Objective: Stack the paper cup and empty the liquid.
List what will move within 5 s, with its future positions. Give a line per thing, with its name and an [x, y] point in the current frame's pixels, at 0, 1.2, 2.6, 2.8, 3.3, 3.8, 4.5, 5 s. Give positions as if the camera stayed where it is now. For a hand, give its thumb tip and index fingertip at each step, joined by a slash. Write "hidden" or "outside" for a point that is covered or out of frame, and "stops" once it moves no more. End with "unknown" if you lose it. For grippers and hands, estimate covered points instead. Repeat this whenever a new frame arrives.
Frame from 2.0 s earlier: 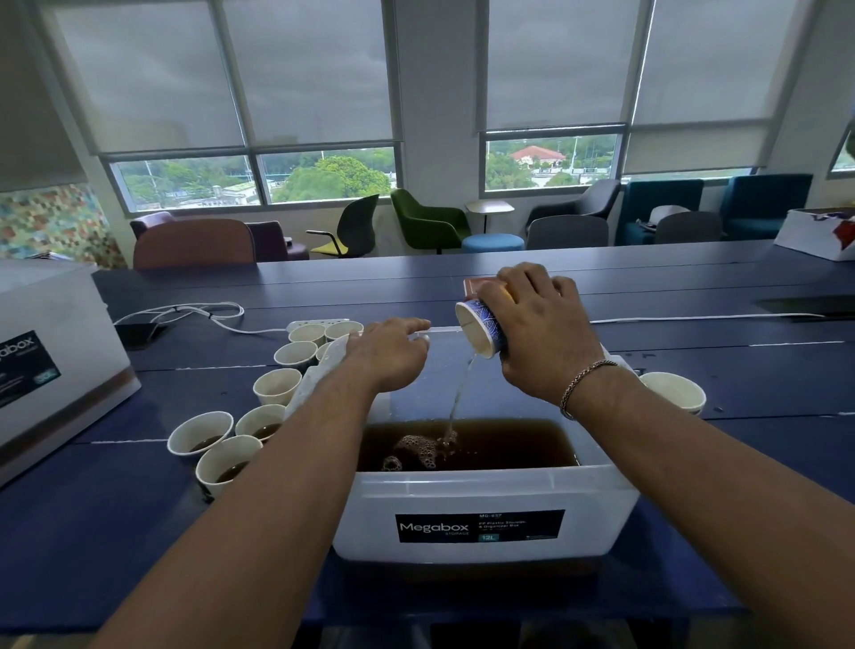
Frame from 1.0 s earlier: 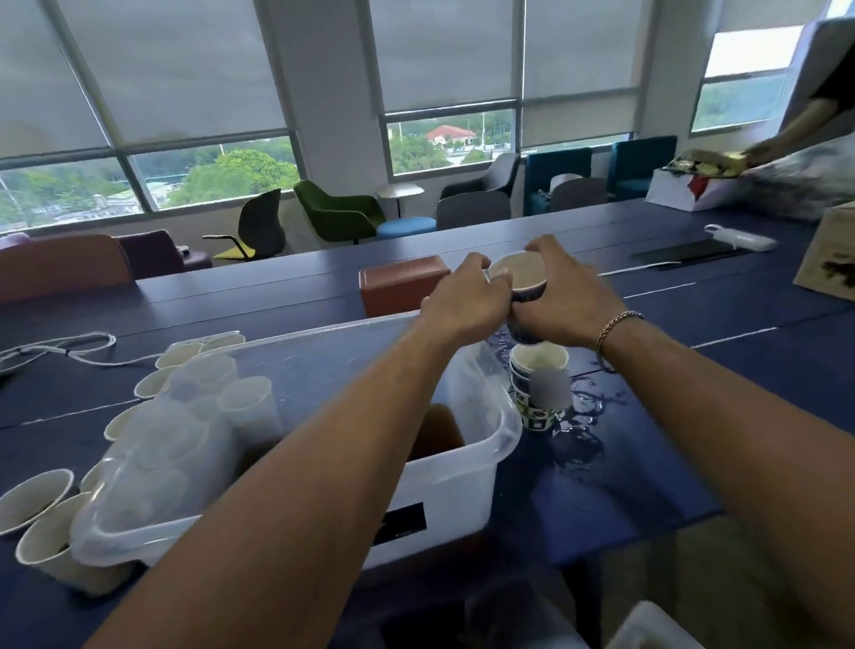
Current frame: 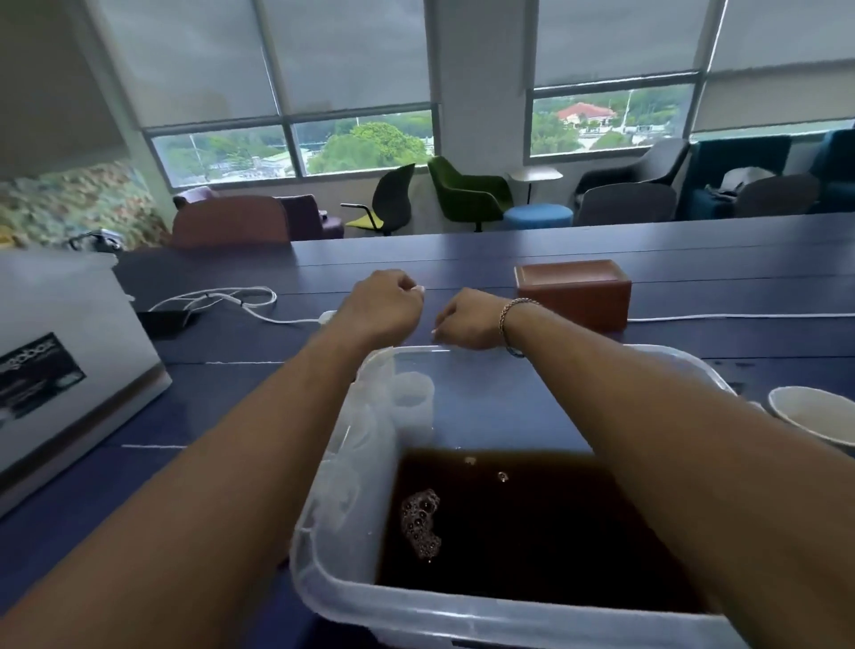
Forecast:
white paper cup: [412, 405] [522, 285] [563, 398] [563, 402] [562, 369] [567, 350] stops
left hand: [422, 285]/[422, 293] [504, 244]/[495, 271] [493, 349]/[487, 337] [493, 351]/[486, 335] [492, 351]/[485, 335] [486, 354]/[485, 336] stops
right hand: [439, 337]/[440, 344] [521, 244]/[528, 246] [554, 441]/[559, 373] [556, 447]/[555, 376] [560, 420]/[569, 351] [560, 395]/[576, 318] [563, 397]/[573, 318] [576, 392]/[569, 312]

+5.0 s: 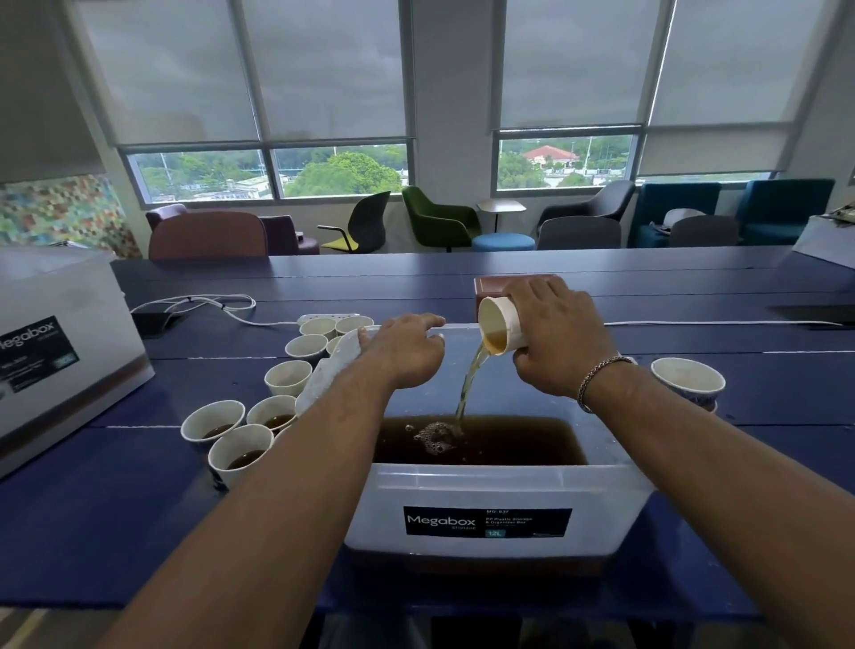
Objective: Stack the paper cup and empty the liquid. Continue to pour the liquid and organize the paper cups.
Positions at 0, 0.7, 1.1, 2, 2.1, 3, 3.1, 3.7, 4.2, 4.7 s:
white paper cup: [504, 325] [488, 306] [517, 304] [690, 321] [699, 326] hidden hidden hidden hidden hidden
blue and orange patterned paper cup: [354, 325] [354, 325] [354, 325] [354, 325] [354, 325] [354, 325] [354, 325] [350, 323] [384, 301] [469, 264]
left hand: [440, 329]/[443, 316] [437, 324]/[443, 315] [475, 251]/[482, 264] [652, 286]/[655, 291] [664, 287]/[662, 295] [502, 256]/[500, 259] [444, 252]/[444, 258] [336, 272]/[342, 277] [374, 271]/[356, 279] [448, 237]/[447, 250]
right hand: [510, 355]/[504, 293] [504, 342]/[496, 274] [497, 329]/[524, 278] [650, 316]/[689, 275] [658, 317]/[696, 280] [503, 282]/[509, 278] [448, 287]/[446, 282] [369, 328]/[368, 329] [397, 283]/[401, 290] [467, 269]/[484, 224]

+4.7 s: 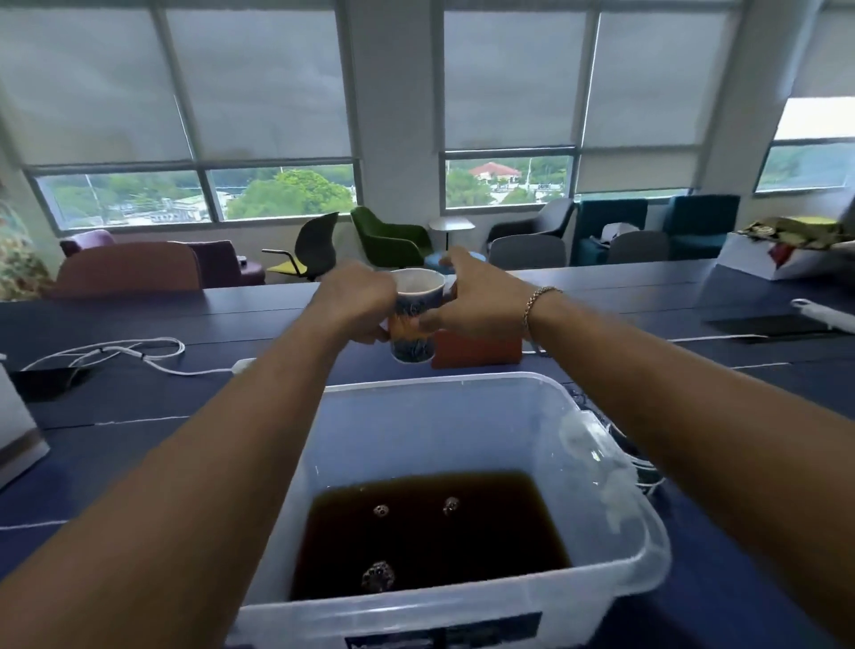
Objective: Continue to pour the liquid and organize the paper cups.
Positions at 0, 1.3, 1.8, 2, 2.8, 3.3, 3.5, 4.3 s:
blue and orange patterned paper cup: [414, 316] [455, 438] [459, 419] [459, 403] [461, 396] [460, 395] [456, 388] [477, 370]
left hand: [390, 287]/[390, 299] [386, 382]/[389, 372] [387, 385]/[387, 373] [386, 383]/[387, 373] [387, 384]/[387, 373] [388, 385]/[387, 373] [388, 385]/[388, 372] [432, 323]/[442, 340]
right hand: [412, 325]/[429, 271] [457, 469]/[453, 419] [458, 449]/[465, 400] [456, 433]/[466, 380] [463, 420]/[466, 354] [467, 415]/[460, 344] [469, 409]/[460, 338] [453, 401]/[479, 330]

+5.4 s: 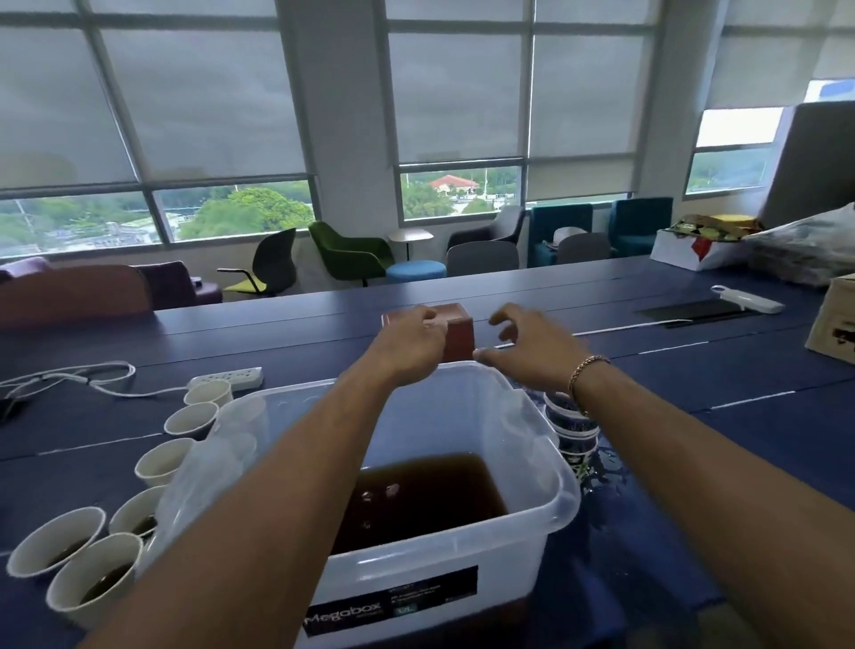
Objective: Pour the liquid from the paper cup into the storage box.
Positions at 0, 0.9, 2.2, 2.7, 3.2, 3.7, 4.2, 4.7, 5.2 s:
white paper cup: [208, 395] [203, 391] [339, 305] [392, 357] [406, 387] [402, 411] [405, 378] [408, 367] [406, 365]
left hand: [443, 317]/[440, 309] [179, 347]/[193, 345] [308, 278]/[320, 292] [345, 308]/[356, 334] [334, 396]/[320, 365] [333, 398]/[321, 367] [327, 397]/[322, 366] stops
right hand: [471, 353]/[487, 322] [218, 371]/[205, 375] [342, 320]/[349, 281] [368, 369]/[387, 323] [388, 414]/[393, 361] [401, 447]/[397, 401] [398, 417]/[399, 362] [400, 402]/[403, 335] [403, 404]/[400, 336]

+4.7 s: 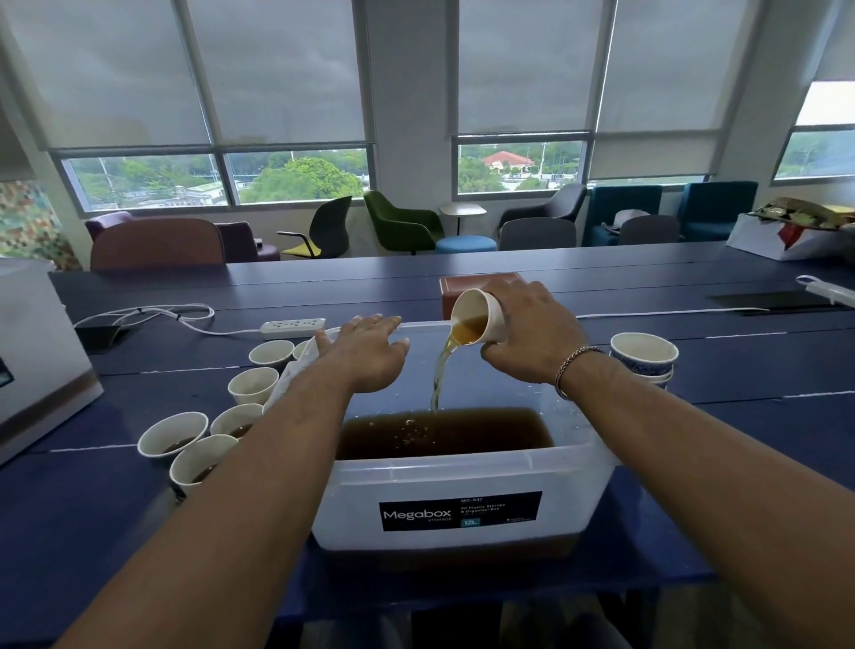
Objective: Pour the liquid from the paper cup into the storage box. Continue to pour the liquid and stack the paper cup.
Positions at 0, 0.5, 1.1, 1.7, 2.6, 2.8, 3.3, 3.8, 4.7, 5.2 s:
white paper cup: [478, 318] [476, 317] [472, 319] [466, 301] [609, 289] [648, 294] [642, 348] stops
white paper cup: [314, 351] [314, 351] [314, 351] [314, 351] [314, 351] [314, 351] [314, 351] [314, 351] [344, 320] [390, 271]
left hand: [405, 337]/[397, 312] [403, 336]/[397, 311] [404, 337]/[398, 311] [403, 337]/[397, 312] [587, 240]/[593, 252] [648, 235]/[638, 251] [541, 243]/[530, 260] [335, 267]/[337, 286] [319, 291]/[312, 311] [369, 245]/[369, 255]
right hand: [473, 347]/[480, 285] [474, 350]/[477, 286] [472, 350]/[473, 286] [479, 336]/[472, 270] [594, 282]/[623, 235] [633, 292]/[667, 243] [554, 294]/[572, 269] [354, 310]/[343, 317] [355, 319]/[360, 313] [393, 261]/[396, 225]

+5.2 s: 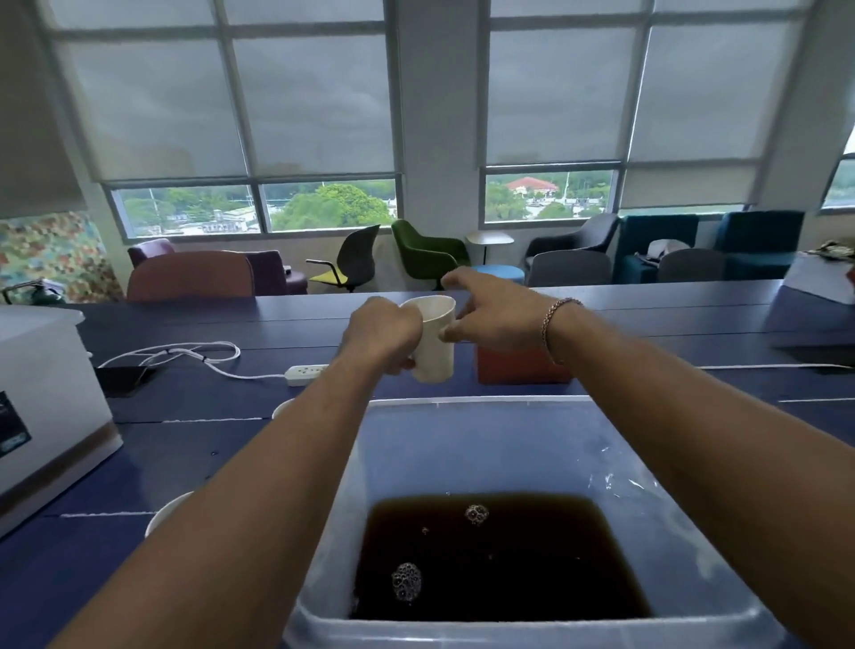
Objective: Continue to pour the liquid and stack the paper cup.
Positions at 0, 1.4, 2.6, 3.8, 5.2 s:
white paper cup: [430, 339] [517, 434] [523, 417] [522, 397] [783, 395]
left hand: [408, 310]/[408, 319] [446, 400]/[445, 388] [449, 402]/[445, 389] [451, 406]/[445, 389] [751, 360]/[716, 339]
right hand: [437, 334]/[440, 289] [504, 464]/[505, 402] [514, 448]/[519, 386] [527, 427]/[522, 352] [735, 384]/[785, 336]

